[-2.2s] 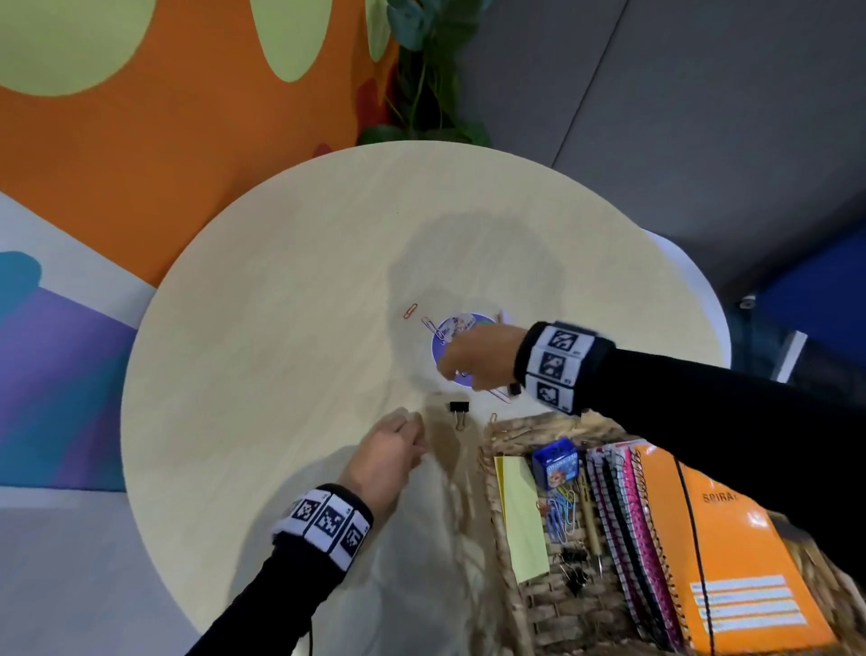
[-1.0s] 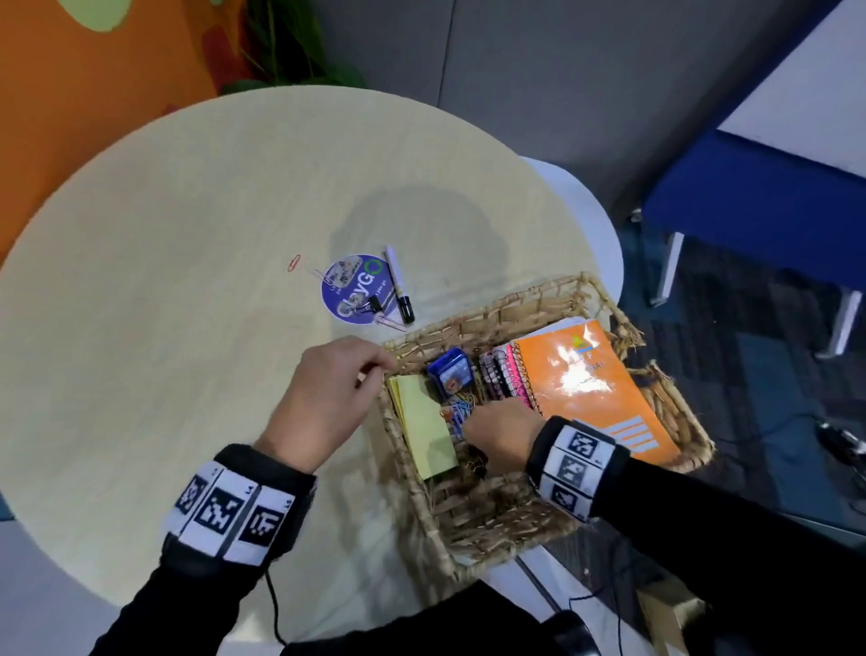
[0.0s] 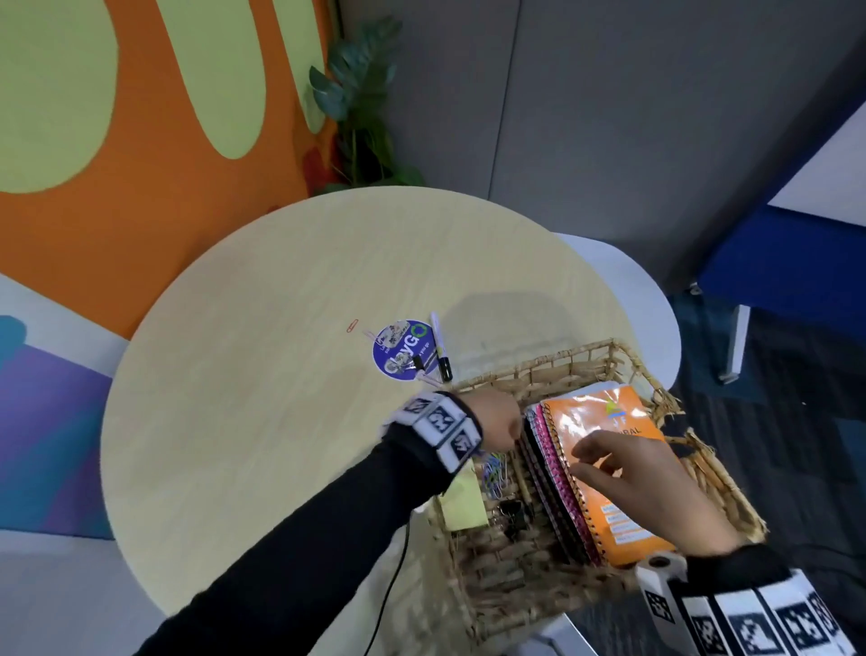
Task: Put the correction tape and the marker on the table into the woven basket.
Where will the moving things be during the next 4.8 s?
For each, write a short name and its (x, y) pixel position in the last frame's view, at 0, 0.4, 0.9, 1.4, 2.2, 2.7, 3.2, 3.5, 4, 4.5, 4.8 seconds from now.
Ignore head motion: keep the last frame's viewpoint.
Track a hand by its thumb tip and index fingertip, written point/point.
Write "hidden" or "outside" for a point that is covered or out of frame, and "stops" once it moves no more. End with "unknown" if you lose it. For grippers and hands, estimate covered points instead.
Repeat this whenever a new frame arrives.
white marker with black cap: (441, 348) (441, 348) (441, 348) (441, 348) (441, 348) (441, 348) (441, 348) (441, 348) (441, 348) (438, 348) (446, 317)
black binder clip: (418, 364) (418, 364) (418, 364) (418, 364) (418, 364) (418, 364) (418, 364) (419, 364) (419, 363) (399, 350) (392, 356)
pink paper clip: (371, 335) (371, 335) (373, 321) (375, 305) hidden hidden hidden hidden hidden hidden hidden
left hand: (504, 436)/(493, 449) (342, 336)/(348, 334) (351, 323)/(345, 325) (357, 316)/(340, 325) (422, 387)/(422, 385) (507, 451)/(503, 466) (526, 451)/(523, 451) (428, 334)/(439, 334) (409, 367)/(418, 366) (403, 359)/(406, 353) (398, 366)/(401, 357)
right hand: (569, 471)/(572, 466) (423, 306)/(419, 311) (374, 328)/(380, 323) (384, 306)/(388, 306) (502, 447)/(491, 440) (563, 460)/(571, 463) (573, 470)/(577, 474) (529, 402)/(531, 412) (447, 303)/(452, 308) (431, 336)/(437, 320) (438, 296)/(437, 303)

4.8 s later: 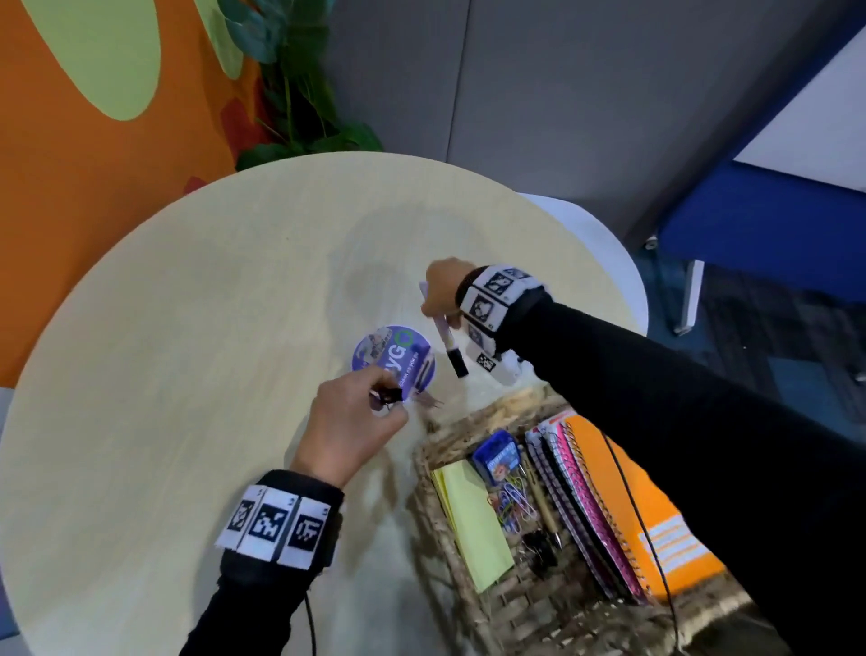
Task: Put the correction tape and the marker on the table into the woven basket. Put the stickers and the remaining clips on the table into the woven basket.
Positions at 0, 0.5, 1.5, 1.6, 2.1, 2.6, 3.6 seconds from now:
white marker with black cap: (445, 333) (527, 442) (535, 481) stops
black binder clip: (388, 395) (466, 445) hidden hidden hidden hidden hidden
pink paper clip: (428, 400) (428, 400) (428, 400) (428, 400) (428, 400) (429, 399) (303, 464)
left hand: (398, 407)/(400, 394) (485, 458)/(489, 446) (535, 549)/(526, 549) (540, 546)/(538, 565) (414, 395)/(416, 389) (417, 395)/(416, 401) (327, 460)/(321, 462)
right hand: (432, 306)/(434, 318) (535, 453)/(533, 448) (653, 534)/(658, 527) (651, 536)/(655, 528) (562, 399)/(559, 398) (454, 371)/(454, 377) (418, 423)/(415, 419)

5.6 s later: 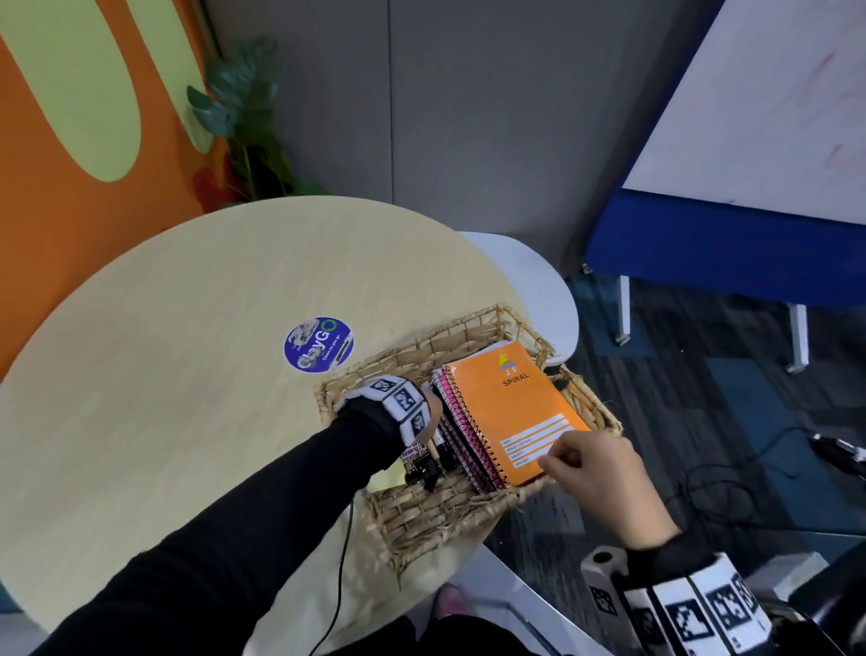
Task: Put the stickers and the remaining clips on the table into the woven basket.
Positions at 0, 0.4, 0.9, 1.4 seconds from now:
woven basket: (463, 433) (463, 433) (467, 431) (311, 372)
left hand: (418, 435)/(408, 431) (354, 426)/(304, 393) (339, 452)/(336, 449) (152, 452)/(153, 442)
right hand: (540, 458)/(552, 475) (602, 430)/(620, 424) (582, 440)/(579, 456) (439, 335)/(432, 353)

